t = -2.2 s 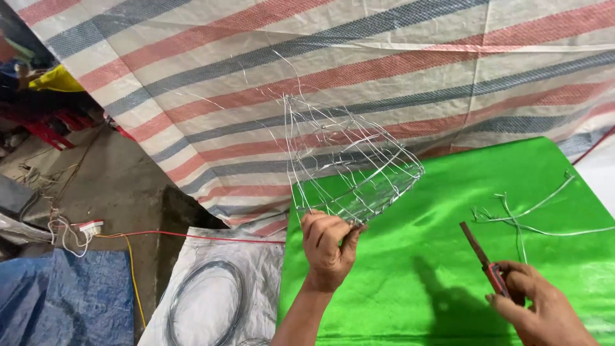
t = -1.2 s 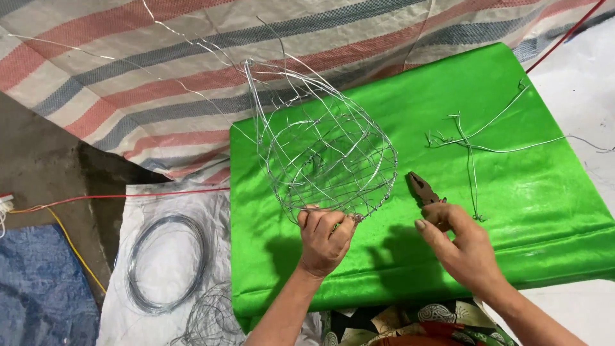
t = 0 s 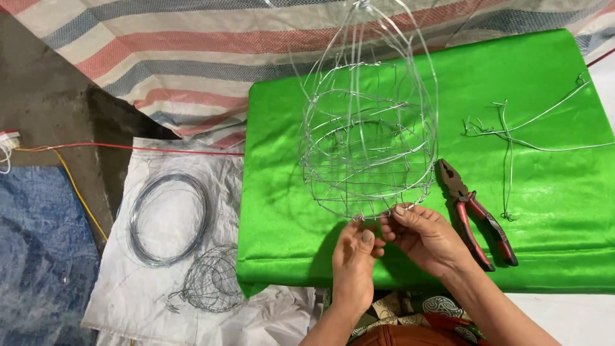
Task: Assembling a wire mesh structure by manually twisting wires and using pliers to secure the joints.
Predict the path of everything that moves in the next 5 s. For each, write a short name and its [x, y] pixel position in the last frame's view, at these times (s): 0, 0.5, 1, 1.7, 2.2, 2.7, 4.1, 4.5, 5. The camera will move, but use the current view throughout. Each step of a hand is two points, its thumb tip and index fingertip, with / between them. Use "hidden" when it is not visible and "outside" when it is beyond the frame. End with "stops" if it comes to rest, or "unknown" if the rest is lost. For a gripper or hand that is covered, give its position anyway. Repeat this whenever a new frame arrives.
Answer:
conical wire mesh cage: [369, 130] [369, 131] [372, 134] [365, 133] [360, 130] [379, 106] [415, 131] [415, 132] [399, 136]
left hand: [370, 233]/[366, 220] [372, 201]/[373, 188] [368, 197]/[372, 186] [366, 200]/[369, 187] [355, 201]/[357, 188] [352, 200]/[377, 196] [359, 207]/[353, 187] [356, 214]/[355, 197] [355, 186]/[356, 173]
right hand: [396, 212]/[393, 213] [394, 217]/[393, 215] [394, 221]/[395, 223] [394, 212]/[394, 212] [381, 195]/[377, 187] [399, 200]/[391, 170] [406, 184]/[408, 166] [404, 187]/[405, 171] [392, 194]/[387, 175]

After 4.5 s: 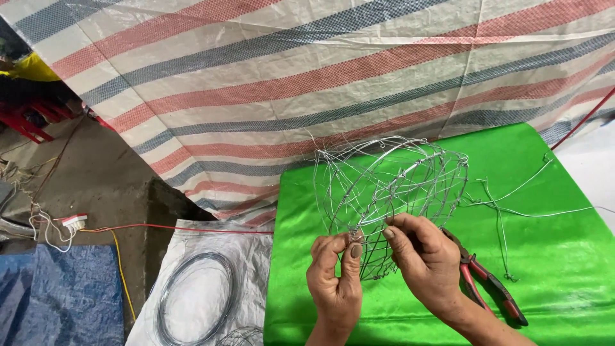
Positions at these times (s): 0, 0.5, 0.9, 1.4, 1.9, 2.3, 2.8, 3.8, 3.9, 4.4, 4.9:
conical wire mesh cage: [389, 194] [379, 196] [372, 212] [369, 207] [372, 204] [374, 203] [374, 204] [376, 205] [375, 205] [374, 206] [380, 215]
left hand: [355, 247]/[355, 237] [351, 224]/[351, 216] [370, 230]/[368, 220] [383, 232]/[381, 223] [387, 236]/[375, 228] [390, 233]/[377, 234] [395, 236]/[379, 238] [403, 244]/[380, 240] [403, 244]/[380, 240] [389, 244]/[373, 229] [390, 239]/[390, 226]
right hand: [390, 232]/[390, 222] [384, 238]/[380, 226] [384, 265]/[381, 248] [394, 250]/[393, 217] [396, 240]/[395, 221] [394, 236]/[400, 226] [402, 241]/[390, 219] [402, 245]/[390, 235] [401, 245]/[390, 239] [407, 236]/[388, 219] [410, 231]/[393, 212]

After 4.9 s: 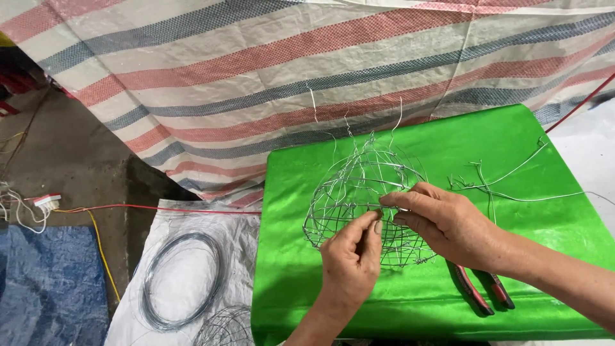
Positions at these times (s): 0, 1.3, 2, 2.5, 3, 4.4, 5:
conical wire mesh cage: [370, 202] [366, 204] [355, 222] [357, 222] [360, 224] [362, 226] [364, 231]
left hand: [380, 228]/[380, 213] [389, 249]/[382, 243] [373, 242]/[370, 237] [375, 245]/[374, 241] [377, 245]/[374, 246] [377, 254]/[375, 246] [378, 252]/[378, 247]
right hand: [401, 219]/[384, 198] [395, 235]/[379, 216] [387, 239]/[372, 203] [379, 240]/[373, 210] [378, 244]/[380, 214] [393, 251]/[393, 217] [393, 257]/[389, 234]

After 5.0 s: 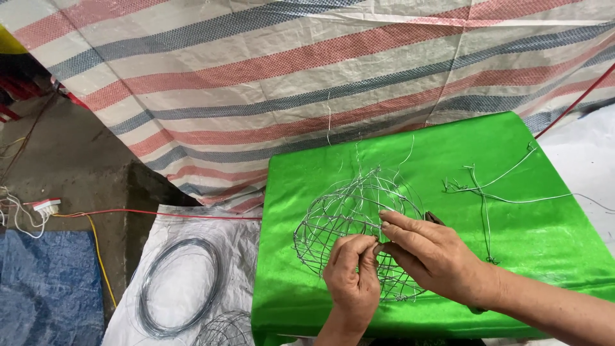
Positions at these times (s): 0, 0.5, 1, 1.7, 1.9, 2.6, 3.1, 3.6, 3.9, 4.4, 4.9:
conical wire mesh cage: [361, 226] [364, 230] [359, 227] [363, 230] [364, 229] [366, 226] [358, 226] [371, 223] [376, 229] [374, 230] [367, 232]
left hand: [374, 245]/[374, 240] [380, 250]/[375, 245] [375, 249]/[372, 245] [340, 216]/[343, 201] [347, 224]/[347, 209] [354, 231]/[350, 229] [356, 230]/[350, 228] [359, 236]/[352, 230] [374, 244]/[368, 242] [386, 250]/[384, 247] [382, 251]/[377, 245]
right hand: [389, 250]/[385, 228] [395, 242]/[387, 224] [383, 234]/[380, 221] [377, 240]/[373, 222] [376, 242]/[371, 219] [377, 248]/[369, 229] [383, 240]/[373, 233] [366, 244]/[363, 236] [386, 246]/[383, 246] [393, 243]/[394, 245] [390, 243]/[390, 248]

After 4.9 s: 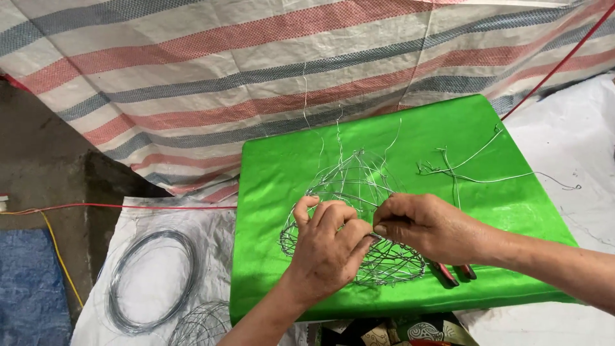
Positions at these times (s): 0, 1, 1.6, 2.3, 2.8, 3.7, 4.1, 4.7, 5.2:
conical wire mesh cage: [354, 219] [355, 224] [359, 224] [358, 224] [358, 218] [358, 205] [356, 201] [352, 202] [347, 200]
left hand: [370, 238]/[365, 232] [370, 244]/[368, 235] [383, 254]/[369, 239] [375, 247]/[366, 233] [389, 253]/[369, 234] [376, 228]/[368, 219] [380, 231]/[366, 218] [372, 229]/[359, 214] [368, 227]/[353, 213]
right hand: [377, 229]/[377, 234] [378, 227]/[382, 229] [385, 237]/[393, 244] [391, 230]/[386, 235] [396, 242]/[406, 249] [397, 217]/[391, 224] [400, 212]/[380, 207] [399, 215]/[377, 206] [398, 221]/[378, 212]

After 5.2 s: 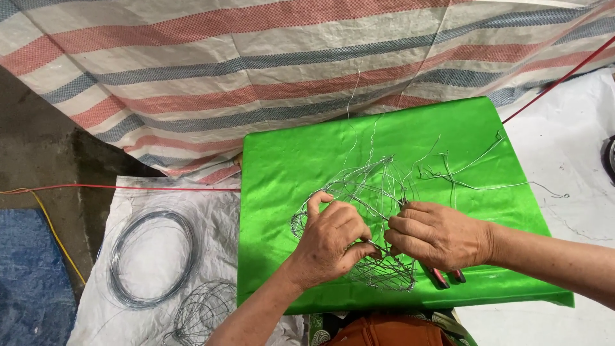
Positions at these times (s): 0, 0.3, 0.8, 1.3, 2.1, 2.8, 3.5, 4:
conical wire mesh cage: [357, 225] [354, 222] [351, 215] [357, 218] [352, 216] [353, 211] [341, 208] [348, 207]
left hand: [376, 250]/[363, 239] [373, 246]/[362, 239] [375, 245]/[361, 243] [378, 253]/[366, 250] [369, 247]/[354, 241] [367, 249]/[352, 243] [354, 240]/[342, 239] [362, 241]/[350, 238]
right hand: [407, 253]/[387, 239] [388, 251]/[387, 239] [392, 256]/[407, 262] [390, 251]/[414, 270] [385, 251]/[381, 240] [369, 232]/[384, 229] [378, 242]/[353, 226] [385, 248]/[358, 233]

